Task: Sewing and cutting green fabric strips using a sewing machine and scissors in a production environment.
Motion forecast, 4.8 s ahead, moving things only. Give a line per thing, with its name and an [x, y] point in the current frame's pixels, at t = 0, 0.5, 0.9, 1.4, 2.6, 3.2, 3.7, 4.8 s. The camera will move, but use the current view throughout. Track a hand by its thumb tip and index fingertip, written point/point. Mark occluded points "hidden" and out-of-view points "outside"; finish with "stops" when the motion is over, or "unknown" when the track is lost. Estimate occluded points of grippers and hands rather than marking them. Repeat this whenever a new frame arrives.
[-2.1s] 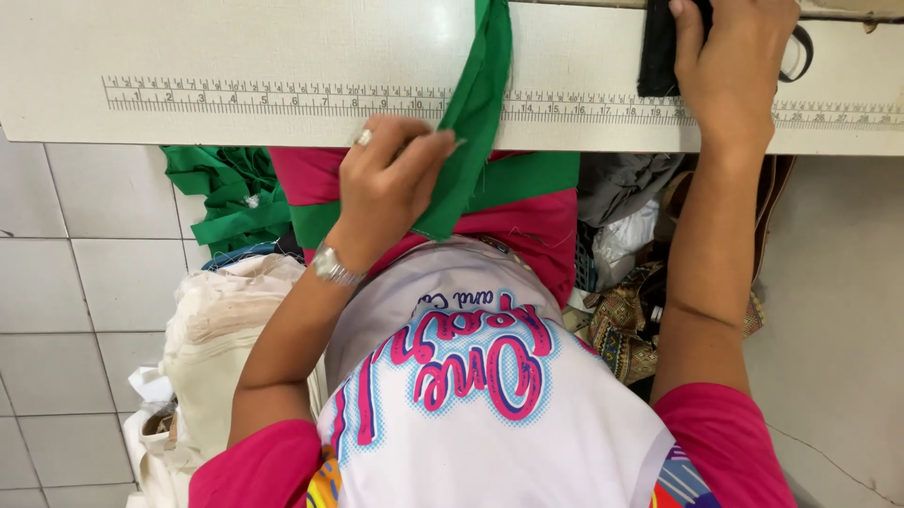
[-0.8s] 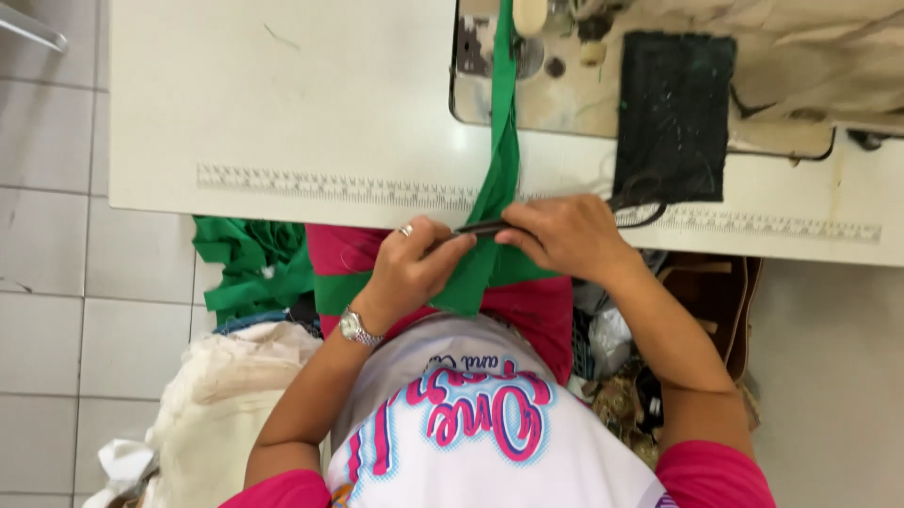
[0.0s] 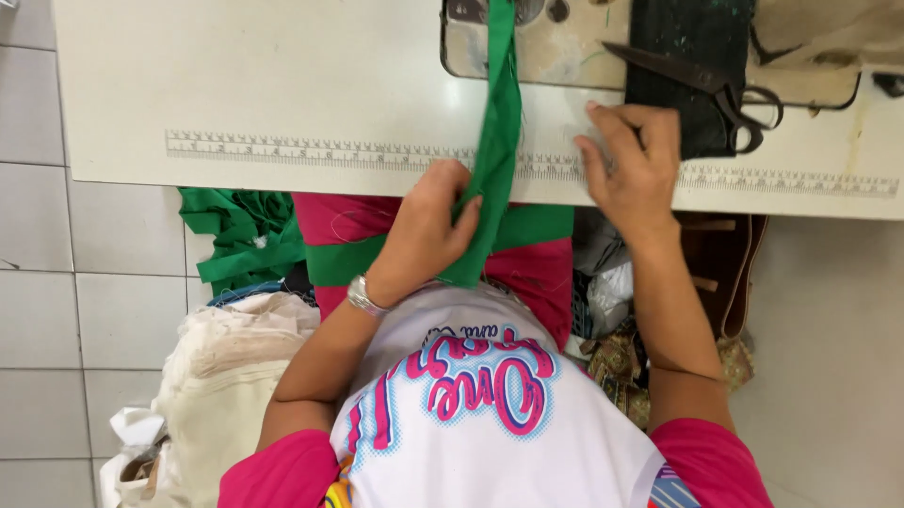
folded green fabric strip: [497, 148] [479, 158] [494, 138] [499, 111] [491, 78] [490, 39] [490, 78] [502, 80]
left hand: [472, 201]/[461, 194] [484, 220]/[470, 184] [472, 211]/[473, 188] [484, 198]/[496, 179] [507, 94]/[516, 64] [483, 60]/[467, 49] [490, 110]/[471, 99] [492, 137]/[495, 128]
right hand: [583, 131]/[593, 105] [494, 176]/[490, 164] [491, 184]/[485, 181] [494, 179]/[491, 181] [504, 104]/[499, 107] [500, 59]/[495, 56] [521, 88]/[531, 59] [503, 144]/[496, 154]

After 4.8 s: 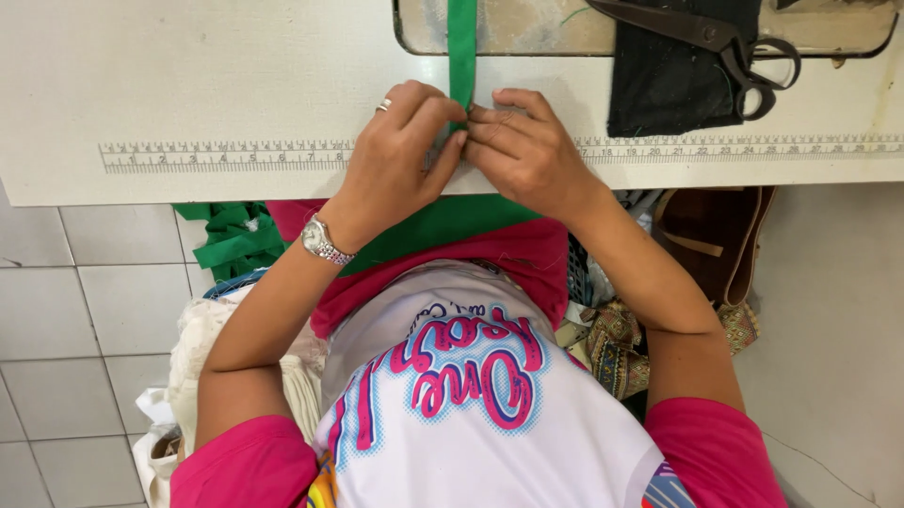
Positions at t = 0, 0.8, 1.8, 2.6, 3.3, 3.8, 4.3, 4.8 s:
folded green fabric strip: [460, 63] [461, 59] [467, 33] [472, 12] outside outside stops
long green fabric strip: [445, 223] [445, 223] [445, 223] [445, 223] [445, 223] [445, 223] [455, 242] [526, 317]
left hand: [457, 129]/[460, 119] [459, 105]/[475, 88] [451, 74]/[471, 48] [445, 41]/[469, 17] [456, 9]/outside [439, 71]/[450, 38] [447, 250]/[452, 232] [359, 322]/[353, 315]
right hand: [470, 136]/[466, 144] [469, 166]/[465, 160] [483, 114]/[474, 107] [489, 68]/[473, 48] [475, 51]/[463, 2] [538, 117]/[539, 75] [447, 257]/[462, 241] [841, 277]/[798, 206]

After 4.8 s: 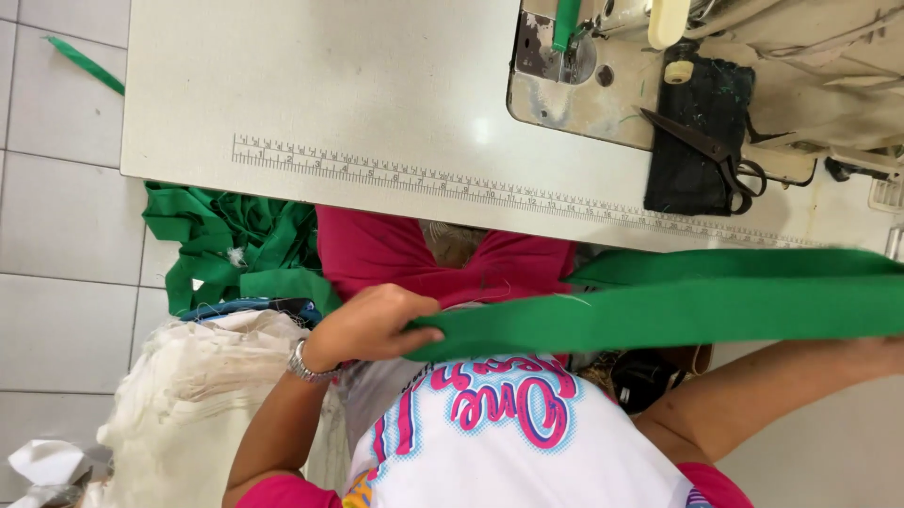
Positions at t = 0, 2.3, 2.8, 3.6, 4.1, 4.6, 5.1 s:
black metal scissors: [716, 154] [716, 154] [718, 128] [720, 87] [671, 261] [655, 259] [766, 142]
long green fabric strip: [650, 313] [474, 239] [574, 240] [604, 234] [636, 218] [636, 234] [659, 265]
left hand: [433, 333]/[427, 328] [357, 294]/[330, 243] [506, 324]/[511, 297] [547, 280]/[540, 282] [605, 266]/[587, 263] [604, 265]/[594, 263] [634, 319]/[625, 310]

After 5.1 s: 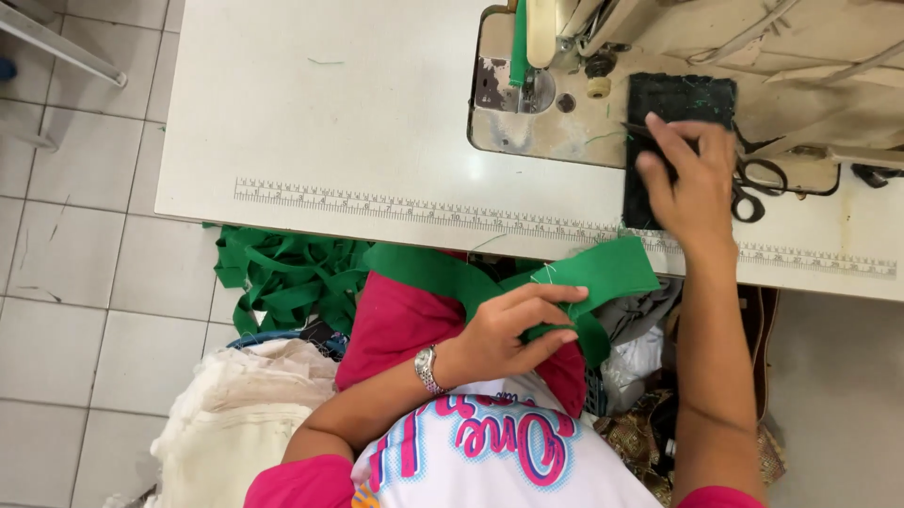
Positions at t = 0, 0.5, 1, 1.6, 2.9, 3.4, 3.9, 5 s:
long green fabric strip: [579, 279] [531, 314] [661, 337] [295, 350] [583, 222] [642, 247] [532, 300] [447, 280]
left hand: [571, 336]/[563, 328] [656, 386]/[672, 354] [593, 345]/[603, 306] [4, 363]/[33, 369] [564, 360]/[516, 257] [539, 286]/[553, 284] [314, 309]/[306, 289] [355, 226]/[372, 158]
right hand: [646, 153]/[650, 119] [691, 361]/[695, 335] [886, 340]/[885, 325] [518, 333]/[510, 331] [673, 184]/[656, 140] unknown

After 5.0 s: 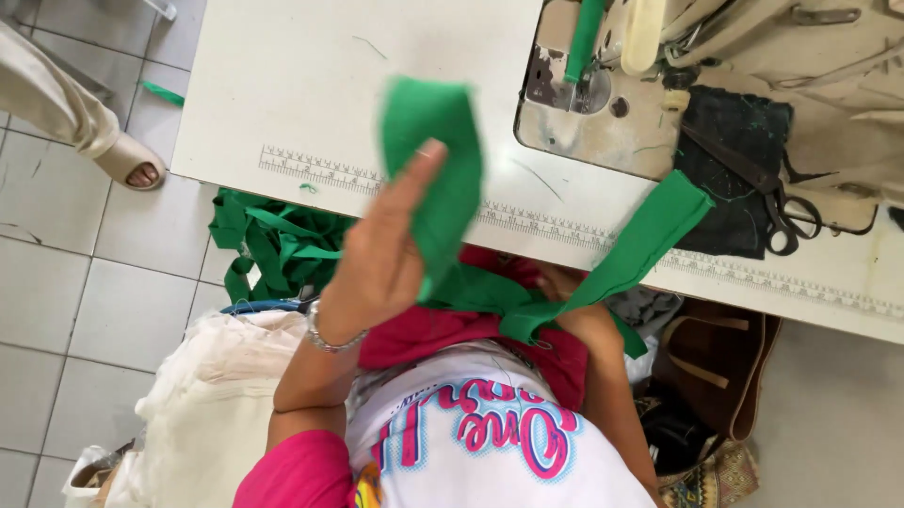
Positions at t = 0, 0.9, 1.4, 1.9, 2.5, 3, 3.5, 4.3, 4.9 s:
black metal scissors: [759, 181] [759, 181] [759, 181] [759, 181] [759, 181] [759, 181] [758, 178] [516, 203] [507, 206]
long green fabric strip: [473, 282] [532, 286] [536, 305] [562, 297] [428, 227] [395, 230] [373, 180] [381, 211] [377, 211]
left hand: [401, 225]/[433, 157] [491, 276]/[506, 232] [493, 250]/[498, 243] [540, 269]/[556, 246] [332, 186]/[329, 207] [398, 156]/[395, 128] [406, 228]/[403, 203] [402, 198]/[400, 199] [401, 195]/[397, 197]
right hand: [535, 278]/[531, 260] [558, 298]/[571, 253] [609, 314]/[601, 334] [615, 278]/[614, 307] [717, 256]/[681, 259] [600, 189]/[591, 146] [741, 177]/[735, 150] [462, 187]/[454, 199] [438, 192]/[435, 199]

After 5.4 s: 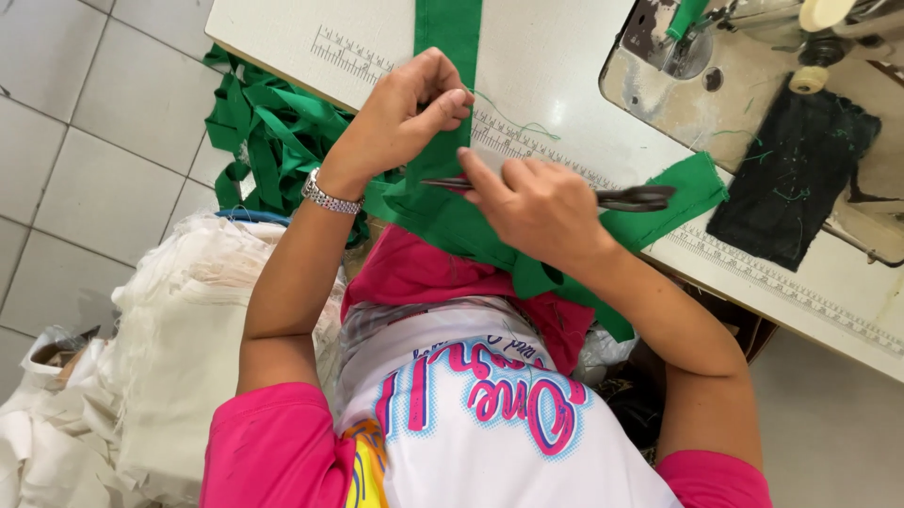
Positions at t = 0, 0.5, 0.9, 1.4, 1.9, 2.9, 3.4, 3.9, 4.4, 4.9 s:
black metal scissors: [565, 193] [569, 202] [638, 317] [817, 201] [830, 193] stops
long green fabric strip: [441, 148] [462, 125] [430, 206] [459, 155] [585, 245] [593, 224] [599, 202] [598, 199] stops
left hand: [461, 94]/[452, 102] [467, 99]/[405, 26] [270, 86]/[261, 58] [518, 207]/[514, 197] [499, 149]/[478, 102] [573, 167]/[586, 161] [586, 132]/[581, 140] [590, 139]/[571, 149] [586, 149]/[591, 135] [591, 181]/[613, 162]
right hand: [465, 190]/[464, 152] [480, 200]/[495, 162] [615, 308]/[608, 287] [766, 195]/[751, 189] [684, 303]/[669, 289] [632, 217]/[635, 197] [631, 204]/[636, 184] [636, 203]/[621, 188] [618, 203]/[619, 199] [570, 214]/[610, 179]

